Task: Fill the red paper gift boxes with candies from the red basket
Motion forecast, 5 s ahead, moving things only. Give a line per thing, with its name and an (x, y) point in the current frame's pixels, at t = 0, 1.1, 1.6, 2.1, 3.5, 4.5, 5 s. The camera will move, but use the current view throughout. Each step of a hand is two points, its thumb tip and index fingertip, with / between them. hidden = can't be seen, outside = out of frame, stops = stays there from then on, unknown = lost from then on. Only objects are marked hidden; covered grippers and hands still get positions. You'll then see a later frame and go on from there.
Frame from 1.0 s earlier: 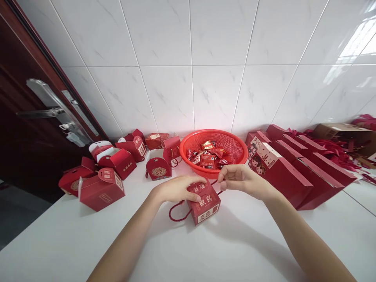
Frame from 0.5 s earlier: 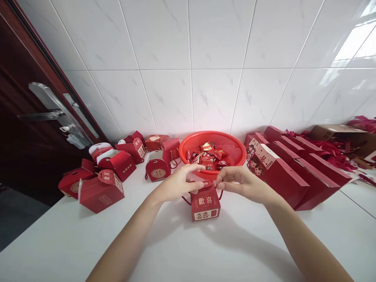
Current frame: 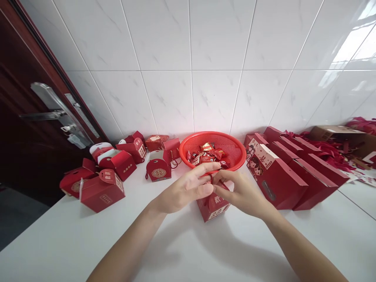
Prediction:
red gift box with round gold emblem: (159, 167) (159, 167) (159, 167) (159, 167) (202, 213) (211, 216) (212, 208)
left hand: (214, 185)/(223, 165) (198, 171)/(196, 164) (198, 170)/(194, 162) (201, 178)/(204, 169) (187, 185)/(201, 186) (193, 236)/(207, 183) (198, 226)/(201, 174)

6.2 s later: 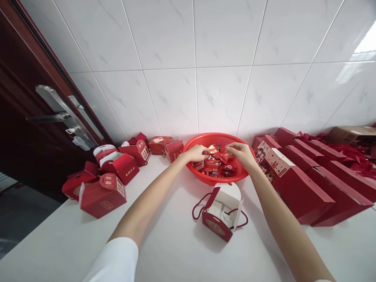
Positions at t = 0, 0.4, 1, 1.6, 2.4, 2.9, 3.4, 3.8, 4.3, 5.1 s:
handful of red wrapped candies: hidden (223, 155) (224, 156) (224, 153) (232, 151) (228, 150) (230, 150) (229, 150) (233, 145) (244, 171)
left hand: (208, 157)/(211, 156) (213, 167)/(217, 156) (212, 169)/(221, 157) (219, 158)/(224, 149) (217, 155)/(218, 154) (225, 150)/(224, 147) unknown
right hand: (225, 146)/(226, 148) (224, 149)/(225, 151) (224, 149)/(225, 152) (225, 150)/(227, 148) (230, 145)/(235, 149) (228, 145)/(233, 150) (231, 141)/(236, 149) (231, 141)/(237, 149) (235, 136)/(239, 144) (236, 164)/(247, 172)

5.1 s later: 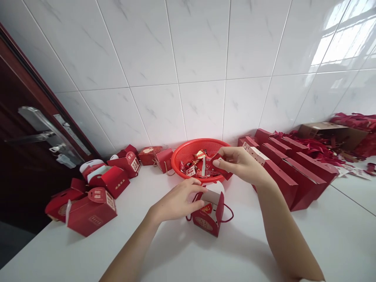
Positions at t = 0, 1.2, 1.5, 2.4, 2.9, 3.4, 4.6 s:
red gift box with round gold emblem: (209, 211) (206, 214) (205, 215) (205, 214) (201, 222) (203, 223) (206, 211)
handful of red wrapped candies: (219, 166) (203, 210) (203, 210) hidden hidden hidden hidden
right hand: (212, 161)/(224, 167) (204, 188)/(200, 190) (211, 193)/(211, 188) (211, 205)/(220, 197) (211, 214)/(205, 200) (218, 213)/(222, 213) (198, 190)/(200, 191)

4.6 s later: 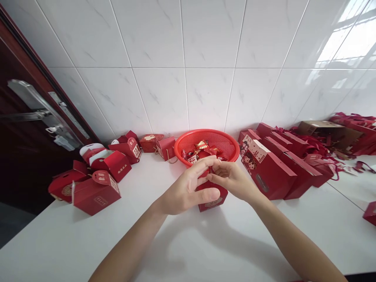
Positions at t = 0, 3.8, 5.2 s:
red double-happiness gift box with tan handles: (167, 148) hidden (212, 205)
right hand: (205, 175)/(206, 177) (214, 198)/(221, 207) (220, 184)/(231, 185)

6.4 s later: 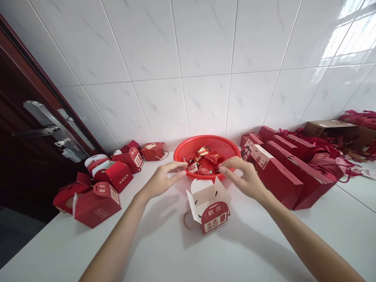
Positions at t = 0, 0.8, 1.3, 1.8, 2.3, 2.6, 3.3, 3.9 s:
left hand: (187, 172)/(188, 165) (204, 170)/(204, 166) (196, 153)/(198, 146) (195, 179)/(200, 170) (196, 173)/(194, 165) (196, 176)/(196, 166) (205, 154)/(204, 152) (203, 142)/(207, 147)
right hand: (221, 168)/(223, 177) (213, 152)/(223, 157) (211, 152)/(220, 158) (212, 153)/(221, 159) (212, 154)/(221, 160) (212, 154)/(220, 159) (213, 150)/(218, 154) (212, 151)/(216, 151)

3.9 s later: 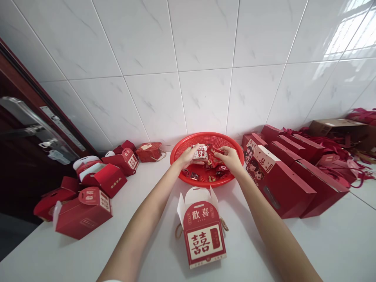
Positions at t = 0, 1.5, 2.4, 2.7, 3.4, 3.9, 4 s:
handful of red and white wrapped candies: (209, 155) (220, 150) (221, 150) (221, 150) (219, 147) stops
right hand: (212, 153)/(217, 152) (218, 149)/(219, 147) (219, 148)/(221, 148) (218, 148)/(220, 148) (222, 144)/(222, 144) (218, 146)/(219, 145) (218, 146)/(219, 145)

